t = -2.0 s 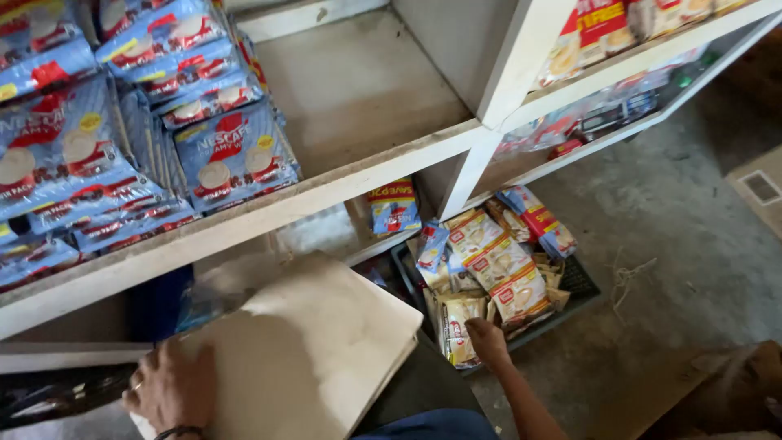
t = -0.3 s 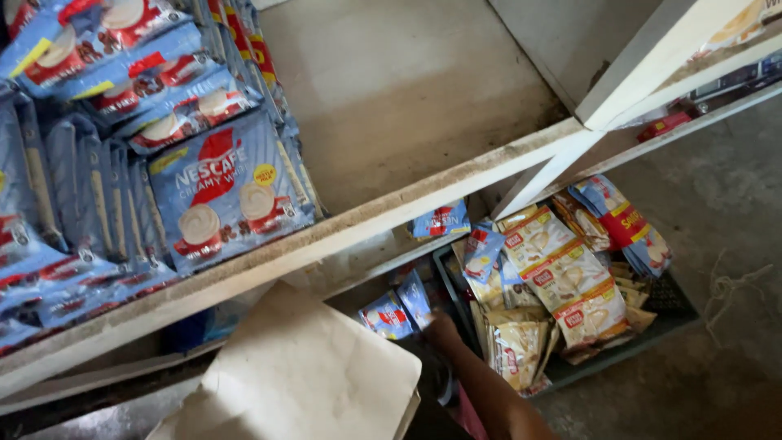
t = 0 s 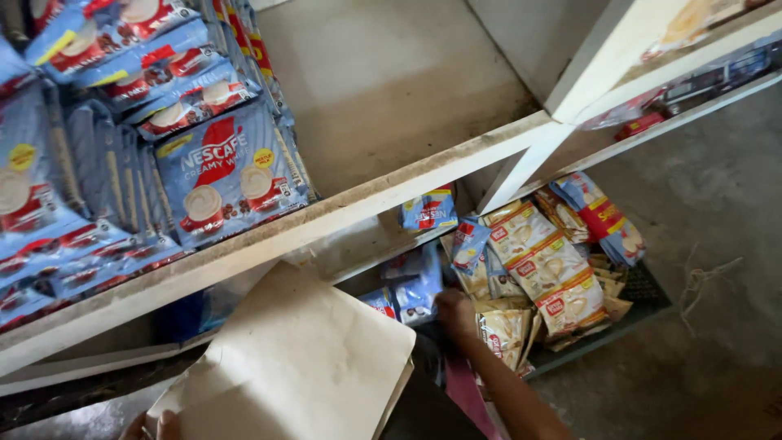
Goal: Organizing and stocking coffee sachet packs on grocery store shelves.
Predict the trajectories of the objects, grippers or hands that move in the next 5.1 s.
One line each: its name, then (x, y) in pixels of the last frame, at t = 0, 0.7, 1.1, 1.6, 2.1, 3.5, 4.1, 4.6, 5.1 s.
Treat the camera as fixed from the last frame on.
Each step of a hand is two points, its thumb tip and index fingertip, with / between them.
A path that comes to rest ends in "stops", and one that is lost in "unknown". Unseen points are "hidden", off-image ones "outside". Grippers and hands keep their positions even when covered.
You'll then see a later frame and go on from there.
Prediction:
long blue Nescafe sachet strip: (409, 293) hidden outside outside hidden hidden hidden (579, 372) (660, 373)
large beige paper sheets: (299, 367) (361, 364) (398, 353) (402, 347) (366, 436) (366, 436) (355, 352) (370, 333) (359, 338)
left hand: (168, 413)/(166, 404) (249, 368)/(235, 350) (303, 322)/(285, 294) (319, 310)/(304, 278) outside/(592, 391) (487, 357)/(506, 324) (422, 403)/(423, 354) (416, 399)/(409, 352) (414, 399)/(413, 352)
right hand: (439, 299)/(438, 298) (676, 263)/(687, 235) unknown

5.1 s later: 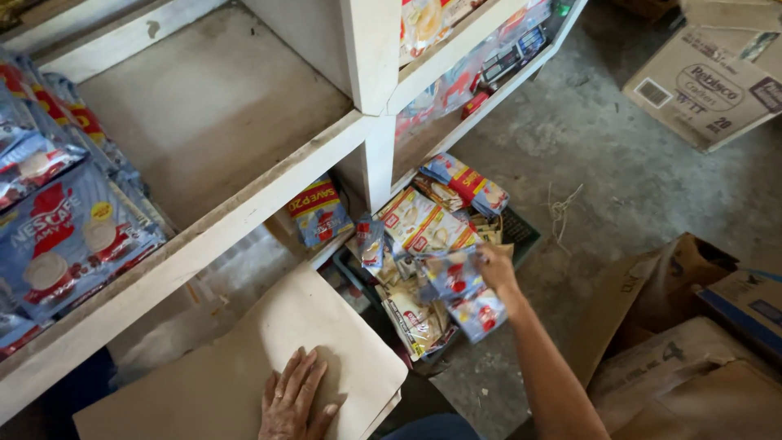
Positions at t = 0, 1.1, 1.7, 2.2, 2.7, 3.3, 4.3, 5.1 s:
long blue Nescafe sachet strip: (464, 291) (459, 264) (444, 243) stops
shorter blue Nescafe sachet strip: hidden hidden hidden hidden (413, 239) hidden (491, 172) (446, 171)
large beige paper sheets: (263, 373) (265, 368) (272, 356) (275, 362) (273, 366) (279, 370) (249, 365) (224, 399)
white and gold Great Taste sachet strip: (428, 230) (428, 230) (428, 230) (428, 230) (434, 208) (430, 235) stops
left hand: (337, 407)/(323, 365) (338, 406)/(321, 364) (328, 381)/(323, 374) (327, 386)/(322, 384) (326, 387)/(325, 386) (330, 400)/(317, 391) (339, 397)/(318, 357) (306, 426)/(294, 384)
right hand: (474, 258)/(476, 255) (484, 235)/(495, 231) (420, 284)/(420, 275) (410, 270)/(413, 265) (446, 231)/(445, 220) (405, 277)/(395, 260) (544, 132)/(540, 121) (498, 147)/(492, 140)

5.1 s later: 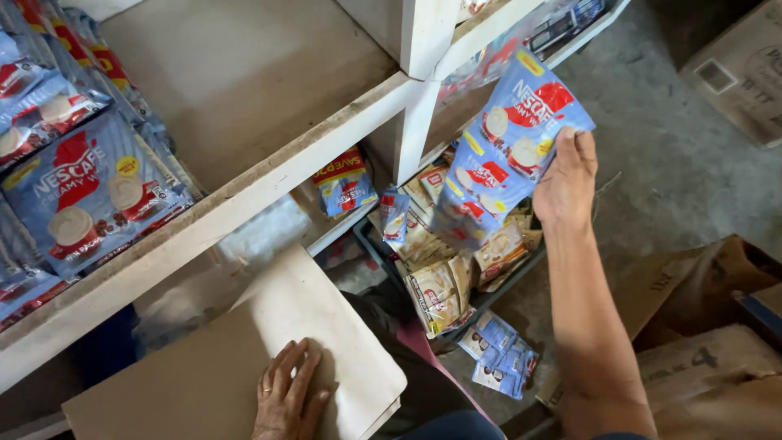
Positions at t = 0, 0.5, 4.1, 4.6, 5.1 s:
long blue Nescafe sachet strip: (499, 354) (499, 354) (480, 369) (473, 319) (465, 331)
shorter blue Nescafe sachet strip: (503, 153) (466, 214) (448, 229) (448, 229) (447, 248)
large beige paper sheets: (250, 361) (236, 364) hidden hidden (276, 336)
right hand: (567, 131)/(562, 122) (522, 203)/(519, 196) (483, 336)/(481, 340) (455, 245)/(454, 249) (460, 259)/(464, 255)

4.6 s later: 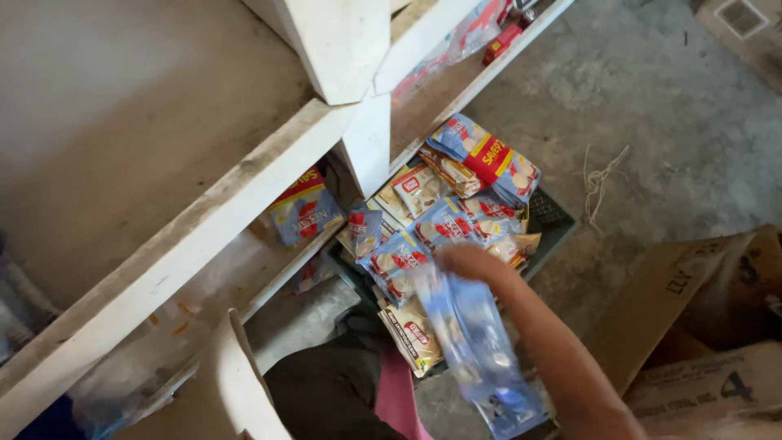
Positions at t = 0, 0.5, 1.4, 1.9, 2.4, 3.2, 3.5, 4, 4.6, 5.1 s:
long blue Nescafe sachet strip: (477, 348) (468, 359) outside outside hidden outside outside hidden hidden hidden
shorter blue Nescafe sachet strip: (440, 235) (442, 258) (751, 203) (358, 327) outside outside (304, 395) (331, 364) (344, 348) (352, 422)
large beige paper sheets: hidden (239, 401) outside outside outside stops
right hand: (447, 269)/(447, 273) (457, 278)/(461, 270) outside unknown

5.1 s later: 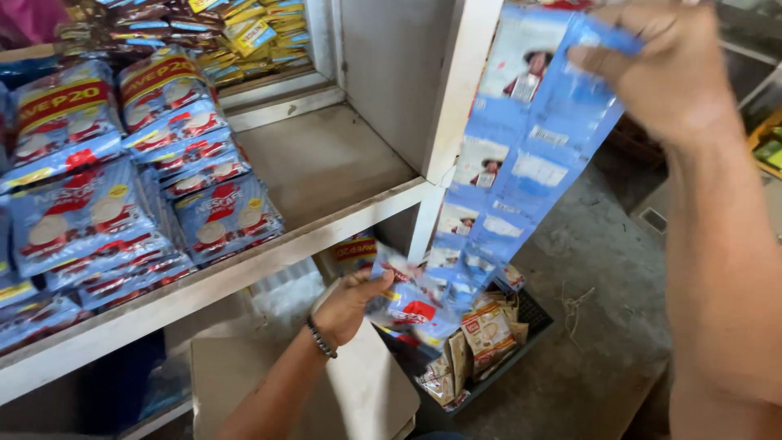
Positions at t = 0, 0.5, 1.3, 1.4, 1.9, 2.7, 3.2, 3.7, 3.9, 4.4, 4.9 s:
long blue Nescafe sachet strip: (513, 171) (472, 247) (466, 218) (466, 221) (514, 179) (483, 220) (490, 237) (503, 229) (495, 238) (491, 219) (469, 211)
shorter blue Nescafe sachet strip: (413, 306) (390, 271) (428, 318) (431, 321) (442, 213) (434, 184) (455, 184) (471, 178) (459, 189) (449, 196) (456, 208)
left hand: (387, 279)/(396, 278) (352, 290)/(362, 268) (407, 296)/(414, 290) (404, 295)/(410, 296) (407, 149)/(413, 133) (415, 73)/(416, 59) (428, 80)/(432, 71) (439, 93)/(444, 82) (432, 108)/(436, 98) (427, 133)/(429, 117) (434, 131)/(426, 121)
right hand: (584, 60)/(580, 26) (483, 173)/(474, 156) (495, 148)/(483, 132) (493, 151)/(482, 135) (507, 109)/(496, 82) (501, 32)/(496, 17) (516, 39)/(523, 35) (524, 56)/(527, 58) (515, 75)/(517, 71) (515, 97)/(506, 80) (487, 157)/(513, 126)

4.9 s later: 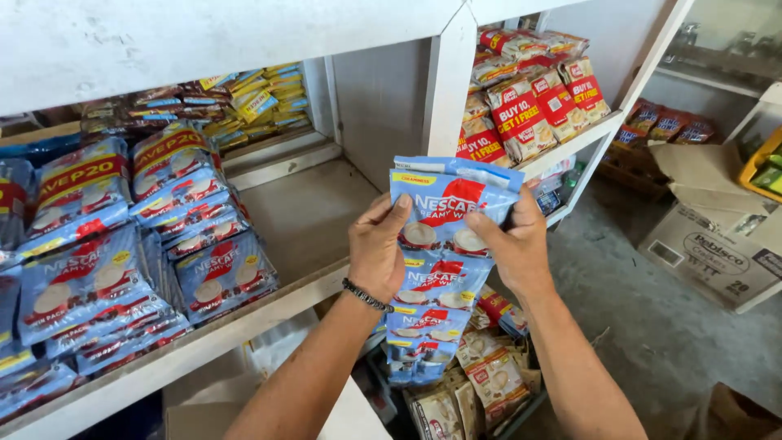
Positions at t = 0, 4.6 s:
long blue Nescafe sachet strip: (450, 271) (499, 266)
shorter blue Nescafe sachet strip: (437, 269) (487, 255)
left hand: (412, 198)/(405, 189) (440, 312)/(429, 252)
right hand: (463, 220)/(484, 192) (557, 104)/(589, 74)

